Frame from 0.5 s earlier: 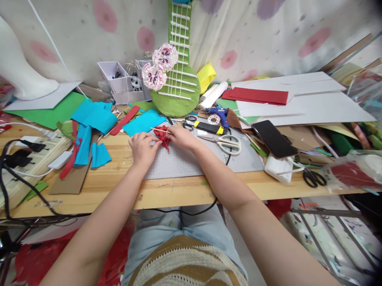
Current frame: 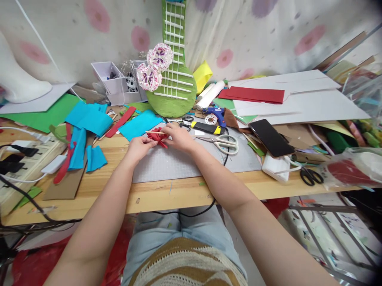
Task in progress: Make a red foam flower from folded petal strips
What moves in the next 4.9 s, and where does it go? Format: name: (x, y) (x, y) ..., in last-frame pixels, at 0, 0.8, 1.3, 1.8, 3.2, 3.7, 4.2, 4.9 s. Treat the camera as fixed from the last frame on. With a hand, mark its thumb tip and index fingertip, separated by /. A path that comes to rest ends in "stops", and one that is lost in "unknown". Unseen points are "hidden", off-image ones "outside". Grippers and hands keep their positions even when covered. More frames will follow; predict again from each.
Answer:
thin wooden stick: (157, 133) (155, 132) (156, 128) (157, 130) (152, 129) (171, 127) (166, 146) (165, 145)
left hand: (157, 142)/(155, 144) (154, 136)/(152, 139) (159, 141)/(156, 141) (158, 140)/(155, 141) (152, 140)/(150, 141) (145, 140)/(144, 139) (162, 151)/(158, 143) (158, 146)/(160, 144)
right hand: (163, 139)/(159, 134) (162, 137)/(160, 135) (164, 138)/(163, 139) (164, 135)/(163, 136) (158, 133)/(158, 132) (171, 129)/(171, 131) (169, 146)/(167, 144) (167, 146)/(167, 147)

